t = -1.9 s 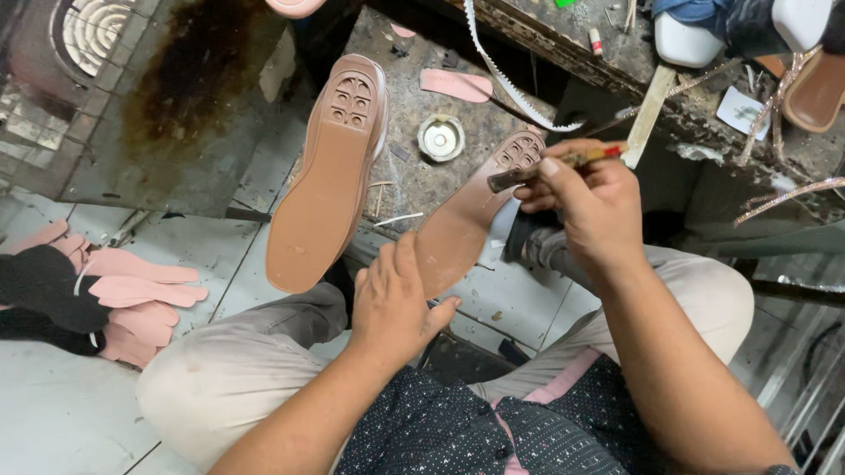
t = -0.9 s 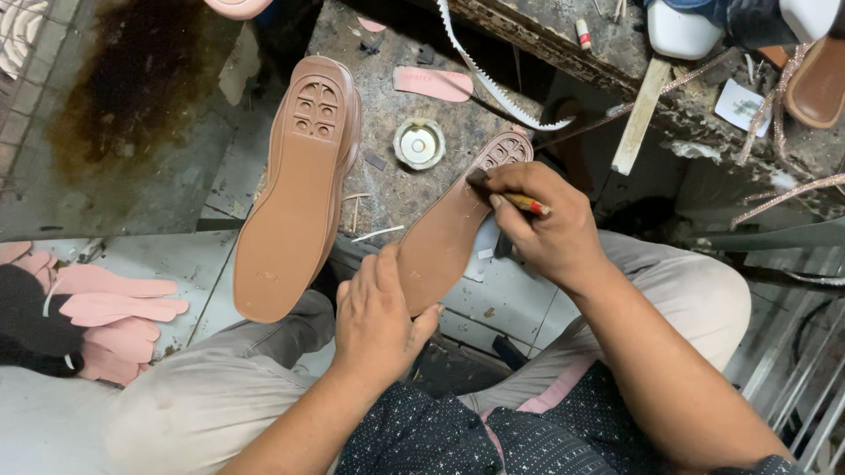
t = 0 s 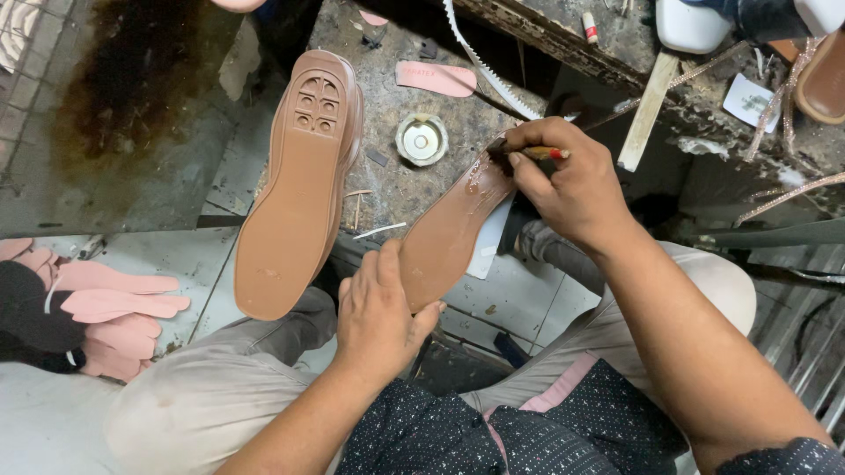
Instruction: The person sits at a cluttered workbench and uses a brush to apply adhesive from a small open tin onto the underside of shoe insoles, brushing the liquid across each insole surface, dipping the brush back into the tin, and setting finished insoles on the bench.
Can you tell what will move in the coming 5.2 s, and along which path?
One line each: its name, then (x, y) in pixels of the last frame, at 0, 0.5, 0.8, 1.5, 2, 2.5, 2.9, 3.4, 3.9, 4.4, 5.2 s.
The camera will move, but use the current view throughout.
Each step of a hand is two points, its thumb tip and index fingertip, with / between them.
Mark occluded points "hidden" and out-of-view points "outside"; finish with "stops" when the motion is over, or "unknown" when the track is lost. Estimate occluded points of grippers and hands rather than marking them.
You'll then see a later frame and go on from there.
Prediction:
glue brush with red-tipped handle: (528, 153) (515, 178) (523, 187) (540, 161) (518, 194) (524, 186) (523, 186) (501, 207) (515, 205) (503, 199) (512, 184)
right hand: (518, 160)/(517, 142) (500, 185)/(499, 167) (504, 193)/(506, 176) (518, 165)/(523, 164) (503, 197)/(507, 181) (511, 190)/(513, 172) (509, 191)/(509, 172) (489, 214)/(488, 196) (495, 210)/(497, 194) (491, 204)/(492, 186) (497, 190)/(503, 177)

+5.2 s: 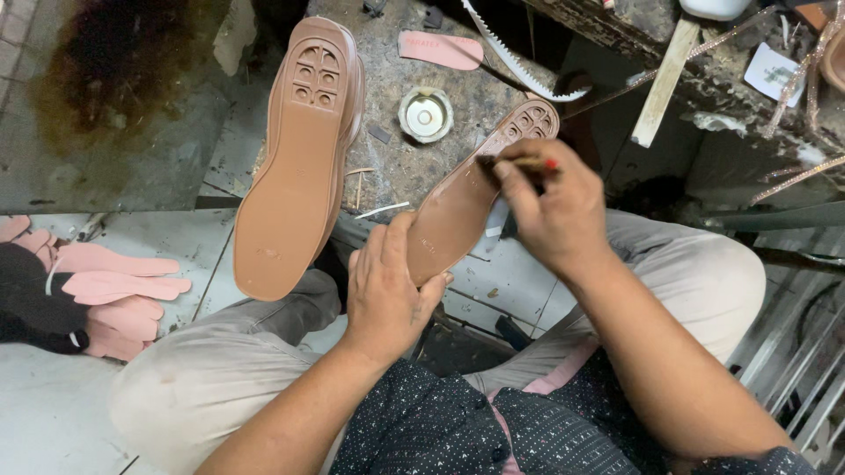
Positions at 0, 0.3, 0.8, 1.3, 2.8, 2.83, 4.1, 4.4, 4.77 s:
tan shoe sole: (471, 193) (473, 187) (474, 187) (480, 176) (481, 177) (482, 177) (480, 173) (480, 176) (477, 181)
glue brush with red-tipped handle: (519, 164) (490, 188) (458, 103) (485, 99) (526, 167) (529, 167) (491, 202) (515, 156) (505, 165)
left hand: (445, 277)/(411, 212) (449, 275)/(410, 206) (440, 275)/(400, 219) (449, 263)/(408, 207) (443, 261)/(413, 211) stops
right hand: (503, 169)/(510, 156) (467, 198)/(473, 181) (444, 115)/(453, 93) (469, 111)/(477, 98) (508, 171)/(515, 156) (510, 169)/(517, 154) (475, 209)/(485, 191) (500, 159)/(511, 147) (489, 168)/(498, 154)

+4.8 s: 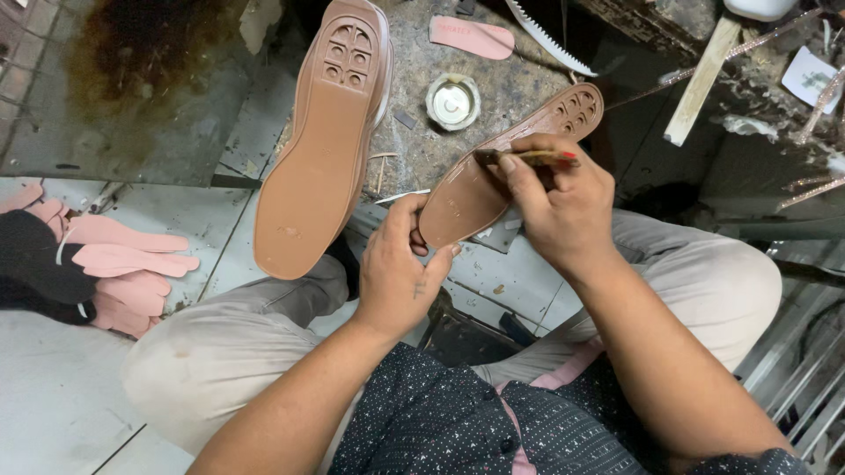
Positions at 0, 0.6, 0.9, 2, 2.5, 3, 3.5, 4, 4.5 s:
tan shoe sole: (496, 173) (503, 160) (502, 162) (496, 166) (484, 190) (476, 195) (485, 206) stops
glue brush with red-tipped handle: (527, 158) (485, 210) (474, 221) (599, 143) (610, 214) (633, 249) (501, 95) (483, 87) (500, 85)
left hand: (454, 248)/(428, 201) (453, 248)/(424, 198) (453, 246)/(424, 197) (441, 250)/(410, 200) (430, 237)/(394, 173) (418, 207)/(411, 169) (421, 196)/(424, 168) (404, 195)/(426, 156) (407, 197)/(422, 154)
right hand: (510, 160)/(521, 147) (471, 216)/(471, 196) (460, 224)/(460, 207) (590, 151)/(606, 95) (583, 227)/(593, 171) (606, 238)/(599, 209) (482, 110)/(484, 93) (467, 99)/(474, 84) (483, 97)/(485, 80)

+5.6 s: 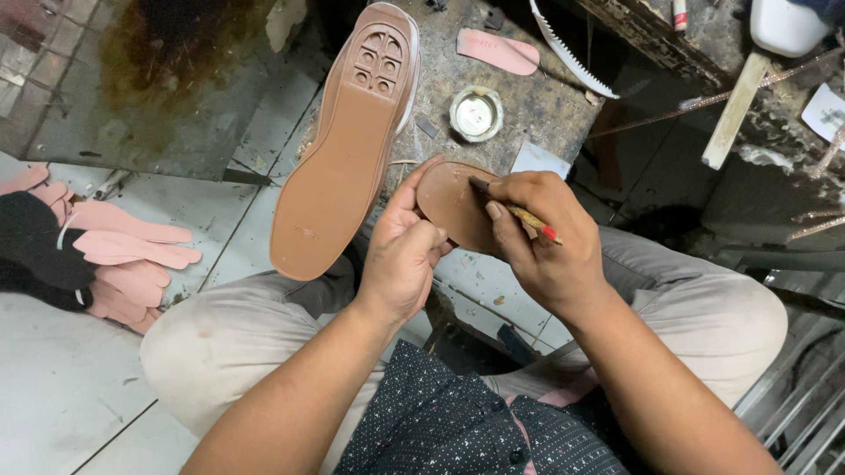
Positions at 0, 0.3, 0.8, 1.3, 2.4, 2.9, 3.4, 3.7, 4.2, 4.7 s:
glue brush with red-tipped handle: (516, 211) (510, 206) (522, 206) (504, 207) (542, 198) (510, 189) (515, 181) (499, 190) (501, 200) (507, 194)
left hand: (440, 230)/(443, 157) (440, 232)/(444, 163) (446, 226)/(449, 166) (447, 229)/(451, 163) (450, 226)/(450, 162) (451, 231)/(455, 163) (450, 231)/(452, 163) (450, 232)/(453, 162) (452, 226)/(453, 160) (450, 213)/(451, 169)
right hand: (490, 207)/(494, 187) (486, 205)/(491, 183) (498, 200)/(501, 184) (480, 205)/(482, 184) (512, 195)/(530, 185) (481, 189)/(493, 173) (485, 183)/(497, 167) (471, 193)/(479, 173) (471, 205)/(480, 182) (482, 191)/(487, 170)

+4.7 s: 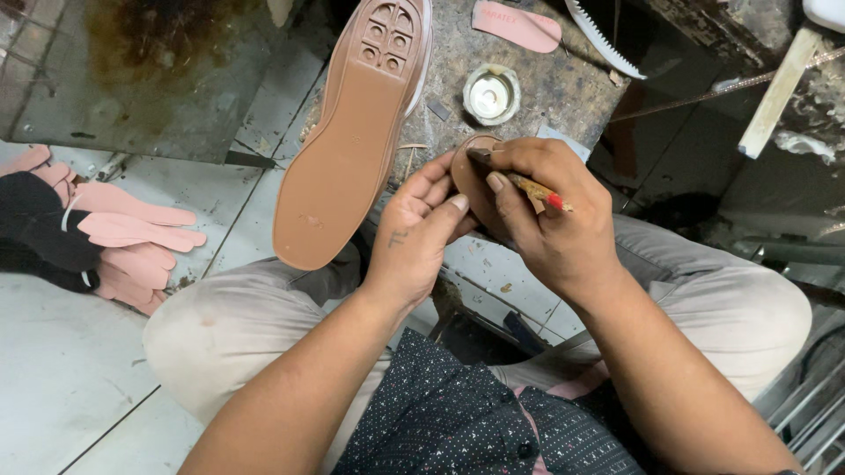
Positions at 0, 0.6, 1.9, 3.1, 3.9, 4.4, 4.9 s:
tan shoe sole: (483, 198) (482, 199) (506, 138) (526, 218) (514, 230) stops
glue brush with red-tipped handle: (522, 182) (516, 185) (521, 187) (631, 237) (609, 143) (623, 127) (608, 128)
left hand: (460, 201)/(462, 155) (452, 192)/(461, 157) (453, 186)/(457, 153) (488, 292)/(501, 274) (473, 272)/(480, 261) stops
right hand: (495, 179)/(501, 157) (491, 180)/(496, 156) (500, 180)/(504, 161) (601, 235)/(602, 221) (587, 141)/(587, 143) (593, 127)/(595, 131) (579, 129)/(574, 138)

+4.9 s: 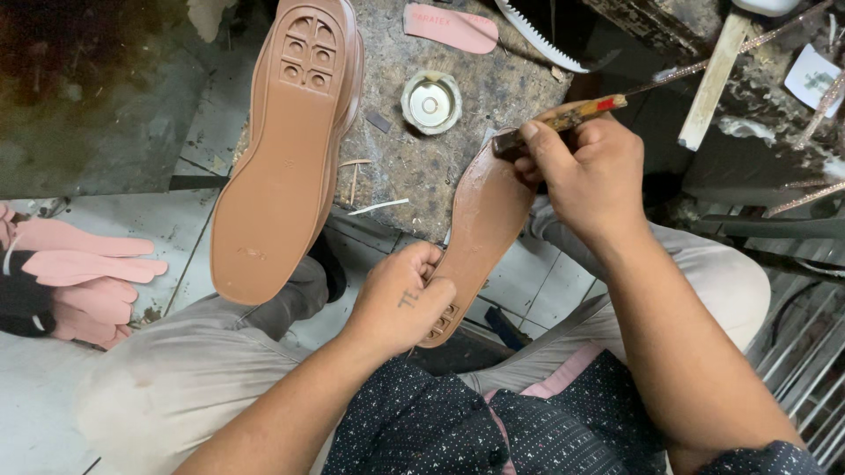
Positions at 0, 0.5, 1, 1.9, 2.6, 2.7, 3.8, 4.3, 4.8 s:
tan shoe sole: (481, 235) (479, 239) (478, 238) (485, 245) (453, 187) (434, 186) (453, 252) (404, 276) (398, 261)
glue brush with red-tipped handle: (560, 124) (549, 168) (526, 183) (615, 180) (542, 168) (524, 160) (531, 194) (663, 227) (653, 156)
left hand: (445, 283)/(446, 271) (445, 286)/(450, 274) (446, 289)/(451, 275) (470, 285)/(482, 264) (425, 179)/(441, 149) (369, 147)/(413, 128) (397, 185)/(456, 145) (306, 165)/(431, 124) (271, 154)/(407, 97)
right hand: (532, 127)/(528, 135) (528, 162)/(530, 145) (511, 181)/(510, 161) (573, 179)/(567, 190) (536, 181)/(504, 184) (516, 163)/(487, 179) (511, 210)/(494, 209) (616, 225)/(576, 198) (656, 158)/(616, 144)

